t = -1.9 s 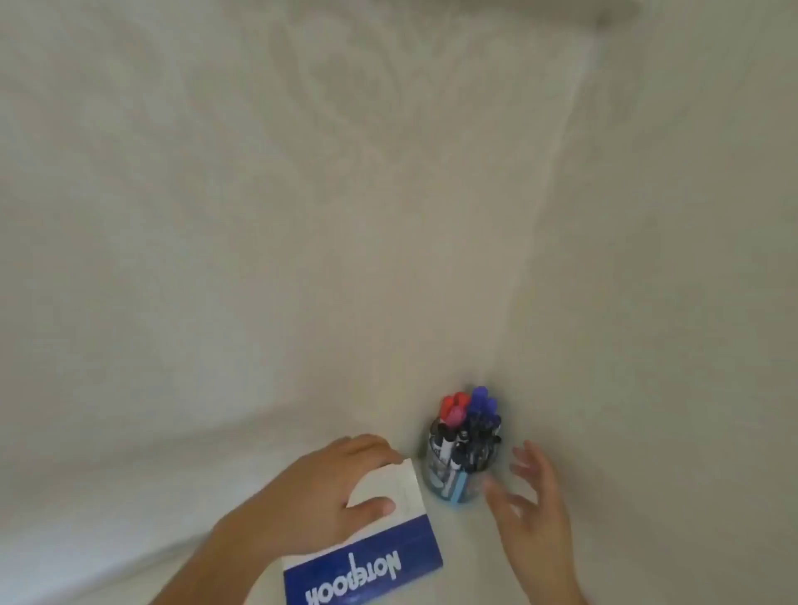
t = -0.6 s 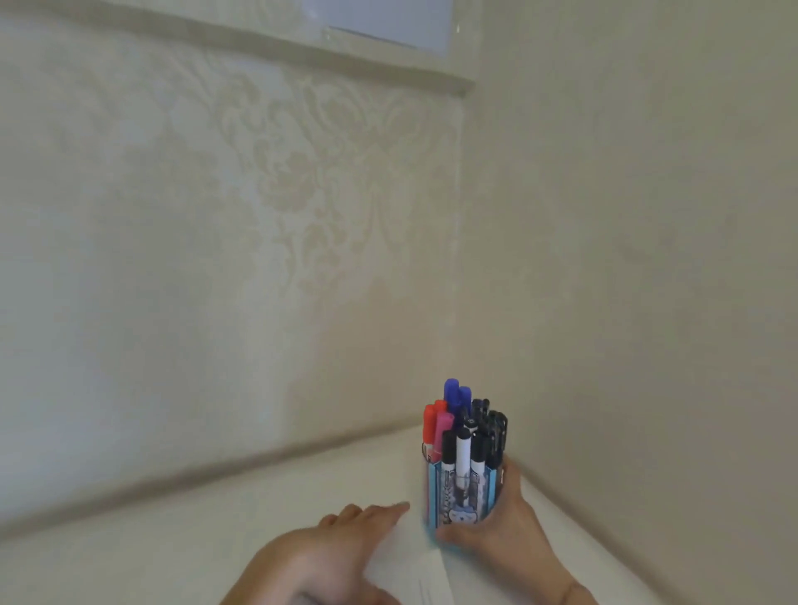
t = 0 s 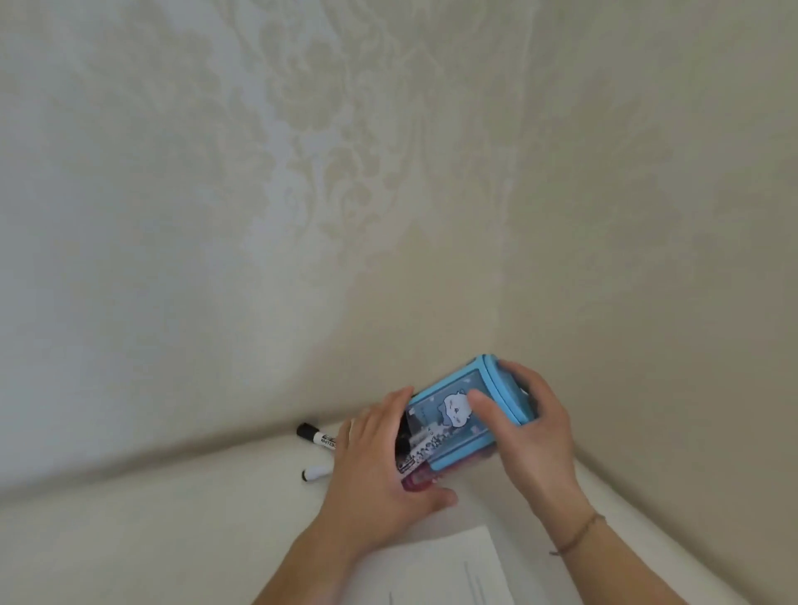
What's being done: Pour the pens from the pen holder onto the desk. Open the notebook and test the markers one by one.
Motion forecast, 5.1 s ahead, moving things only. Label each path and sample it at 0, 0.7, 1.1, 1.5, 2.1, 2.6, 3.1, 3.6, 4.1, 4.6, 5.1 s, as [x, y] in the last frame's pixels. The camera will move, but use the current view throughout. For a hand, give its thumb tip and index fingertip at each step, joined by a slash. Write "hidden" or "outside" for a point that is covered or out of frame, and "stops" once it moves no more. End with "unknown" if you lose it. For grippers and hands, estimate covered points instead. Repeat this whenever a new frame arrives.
blue pen holder: [468, 413] [512, 385] [541, 383] [507, 438] [548, 417] [541, 415] [482, 426] [506, 367] [487, 388] stops
blue and white notebook: [430, 576] [430, 576] [430, 576] [430, 576] [430, 576] [430, 576] [430, 576] [430, 576] [430, 576] outside outside
bunch of assorted pens and markers: [393, 452] [368, 456] [362, 456] [331, 469] stops
left hand: [456, 496]/[412, 386] [383, 469]/[380, 408] [456, 509]/[421, 409] [438, 452]/[445, 420] [388, 433]/[408, 423] [480, 472]/[435, 381] [492, 500]/[449, 393] [460, 475]/[452, 453] [438, 467]/[440, 453] [442, 481]/[440, 472] outside/[473, 602]
right hand: [467, 397]/[495, 362] [522, 345]/[534, 343] [557, 339]/[569, 339] [536, 415]/[536, 396] [583, 399]/[580, 386] [600, 399]/[566, 388] [478, 474]/[527, 376] [468, 364]/[537, 318] [476, 453]/[487, 424] outside/[495, 595] outside

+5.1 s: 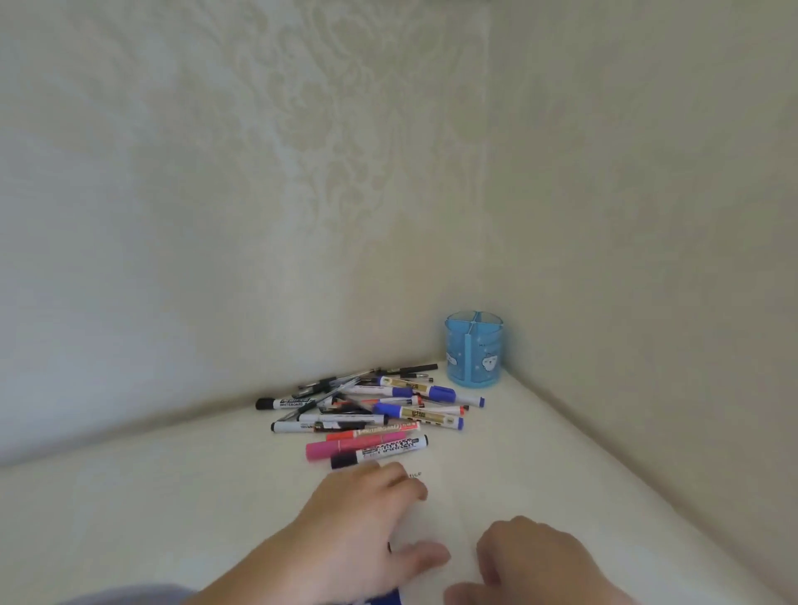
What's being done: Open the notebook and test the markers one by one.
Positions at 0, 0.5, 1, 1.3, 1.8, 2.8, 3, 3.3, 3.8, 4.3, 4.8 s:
blue and white notebook: [436, 530] [408, 578] [342, 589] [325, 558] [384, 558] [365, 533] stops
blue marker with gold label: [419, 415] [419, 415] [419, 415] [419, 415] [419, 415] [432, 431] [428, 436] [420, 442] [408, 434] [423, 467] [428, 461]
wide blue marker cap: [388, 409] [388, 409] [388, 409] [388, 409] [388, 409] [376, 434] [373, 440] [368, 450] [365, 392] [379, 397] [381, 401]
left hand: [443, 545]/[433, 481] outside/[424, 600] [283, 581]/[255, 522] [258, 592]/[295, 594] [393, 529]/[374, 533] [416, 442]/[419, 439] [413, 443]/[419, 443] [413, 450]/[416, 449] [360, 393]/[378, 370] [394, 402]/[389, 375] [397, 406]/[392, 379]
right hand: [439, 576]/[477, 567] [481, 476]/[485, 496] [465, 533]/[438, 518] [444, 530]/[453, 488] [464, 508]/[463, 489] [398, 420]/[413, 429] [401, 425]/[421, 437] [393, 430]/[415, 439] [380, 430]/[396, 443] [376, 478]/[401, 485] [384, 467]/[409, 476]

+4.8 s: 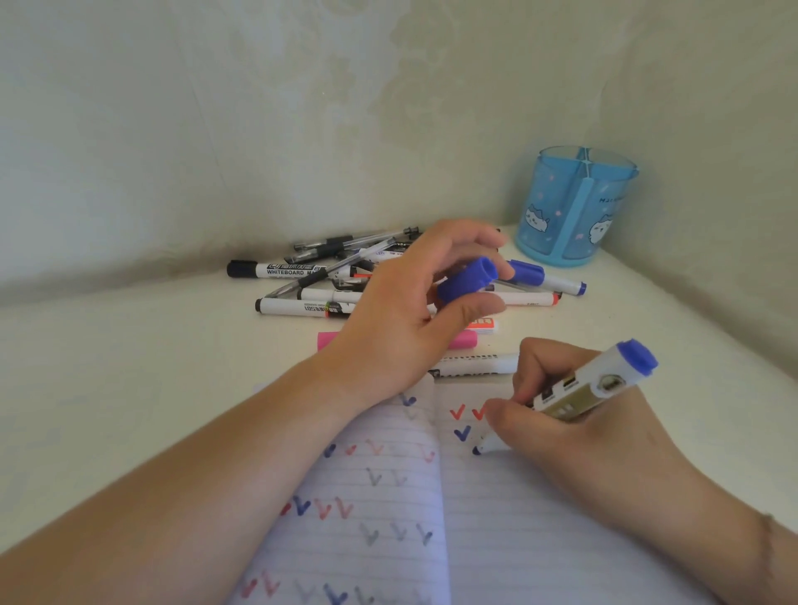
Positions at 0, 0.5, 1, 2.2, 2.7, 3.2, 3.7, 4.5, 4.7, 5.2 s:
blue and white notebook: [443, 499] [443, 499] [443, 499] [443, 499] [443, 499] [443, 499] [443, 499] [443, 499] [448, 540] [479, 470]
blue marker with gold label: [574, 395] [623, 318] [606, 312] [639, 279] hidden hidden hidden hidden hidden hidden
wide blue marker cap: [466, 279] [489, 304] [491, 310] [529, 311] [348, 386] outside hidden hidden hidden hidden
wide blue marker cap: [525, 273] [525, 273] [525, 273] [525, 273] [525, 273] [525, 273] [525, 273] [525, 273] [525, 273] [516, 286]
left hand: [502, 292]/[501, 240] [522, 320]/[523, 289] [521, 318]/[525, 290] [539, 341]/[538, 283] [113, 409]/[155, 349] unknown
right hand: [477, 395]/[541, 420] [612, 308]/[587, 311] [595, 295]/[580, 322] [619, 263]/[644, 274] [485, 162]/[513, 248] unknown

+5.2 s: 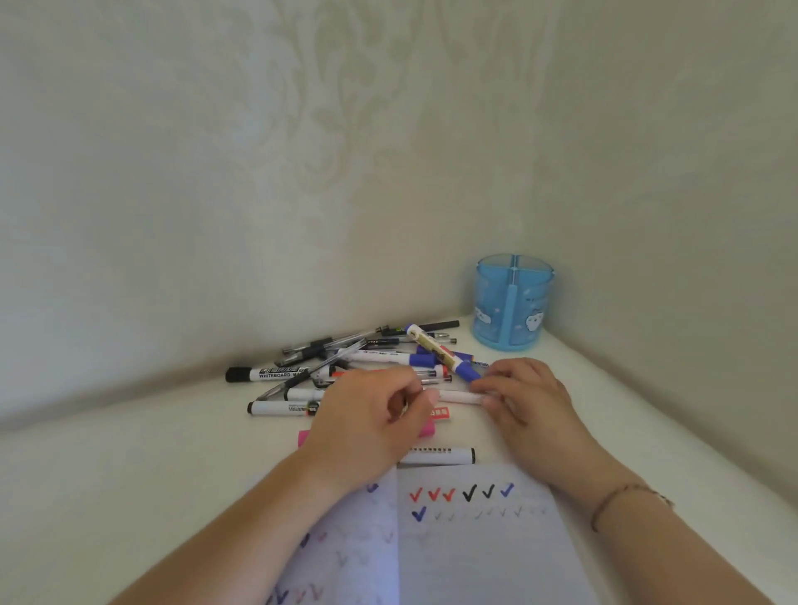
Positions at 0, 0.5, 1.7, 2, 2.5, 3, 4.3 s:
blue marker with gold label: [444, 354] [412, 327] [625, 390] [486, 453] [469, 461] [469, 467] [475, 393]
wide blue marker cap: [469, 373] [459, 348] [438, 453] [414, 397] [419, 392] [419, 392] [411, 395]
left hand: [438, 390]/[411, 415] [413, 347]/[425, 388] [437, 467]/[470, 462] [444, 408]/[433, 376] [442, 399]/[446, 381] [440, 392]/[446, 379] [438, 388]/[432, 391]
right hand: [481, 393]/[468, 383] [471, 362]/[476, 352] [600, 357]/[584, 378] [437, 478]/[466, 488] [429, 480]/[466, 488] [435, 489]/[466, 493] [463, 380]/[451, 389]

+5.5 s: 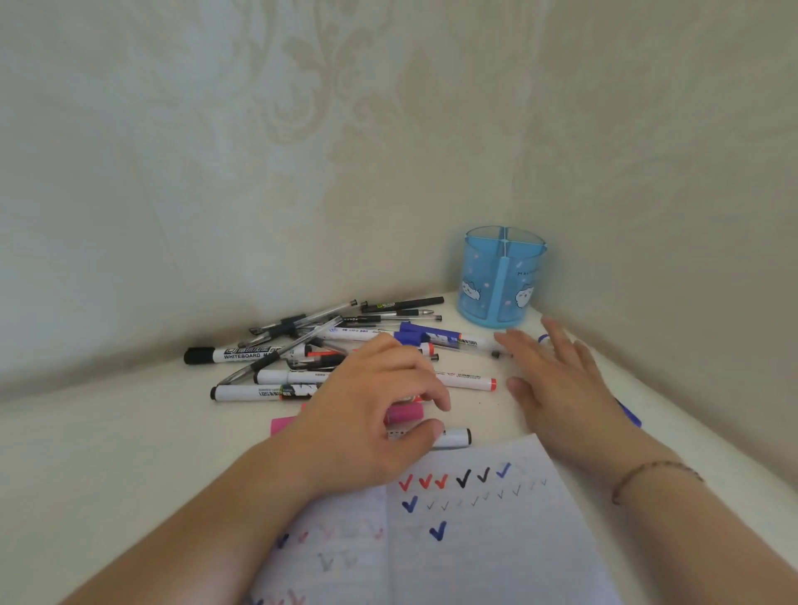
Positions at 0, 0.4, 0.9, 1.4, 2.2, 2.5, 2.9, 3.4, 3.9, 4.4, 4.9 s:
slim blue and white marker: [459, 341] [514, 321] [462, 377] [486, 430] [490, 449] [493, 449] [502, 441] [530, 377] [499, 381] [498, 369] [502, 223]
slim blue marker cap: [415, 331] [465, 317] hidden hidden [407, 367] [414, 373] [418, 378] [411, 364] [417, 375] [411, 367] [370, 299]
left hand: [443, 418]/[447, 406] [436, 389]/[441, 375] [453, 380]/[444, 374] [461, 420]/[478, 416] [416, 381]/[433, 331] [432, 392]/[441, 335] [434, 398]/[443, 340] [425, 371]/[439, 351] [434, 374]/[440, 365] [426, 367]/[437, 364] [288, 406]/[296, 378]
right hand: [514, 373]/[495, 333] [565, 328]/[553, 322] [456, 389]/[449, 365] [443, 419]/[478, 422] [439, 464]/[490, 473] [444, 470]/[497, 471] [452, 455]/[497, 460] [521, 360]/[504, 365] [498, 372]/[489, 371] [487, 363]/[493, 354] [577, 165]/[555, 190]

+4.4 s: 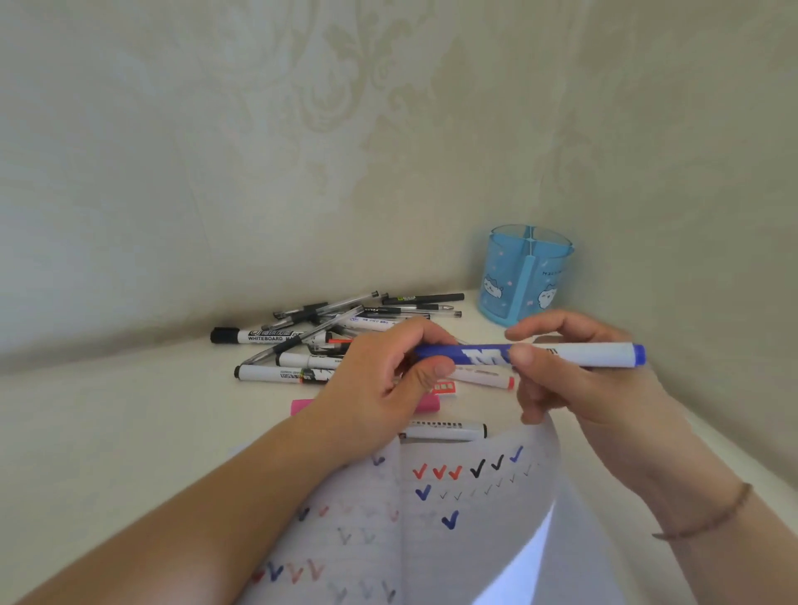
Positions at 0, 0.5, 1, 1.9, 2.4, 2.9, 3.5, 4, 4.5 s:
blue and white notebook: [403, 524] [403, 524] [403, 524] [403, 524] [398, 570] [404, 560] stops
slim blue and white marker: [530, 355] [539, 224] outside hidden hidden hidden hidden hidden hidden
white marker with black ends: [436, 432] [436, 432] [436, 432] [436, 432] [433, 434] [518, 374] [550, 411] [593, 490] [575, 481]
slim blue marker cap: [435, 354] [416, 279] outside hidden hidden hidden hidden hidden hidden
black marker cap: hidden hidden hidden hidden hidden [436, 388] [417, 408] [440, 384] [454, 403]
left hand: [448, 357]/[460, 355] [312, 386]/[319, 361] outside [178, 480]/[211, 426] [390, 425]/[367, 447] [463, 388]/[462, 374] [454, 407]/[474, 381] [456, 398]/[462, 349] [472, 418]/[471, 388]
right hand: [512, 355]/[518, 348] [620, 159]/[598, 182] outside [519, 286]/[524, 309] [455, 409]/[457, 395] [510, 339]/[504, 365] [506, 375]/[537, 409] [492, 473]/[530, 498] [484, 472]/[536, 507]

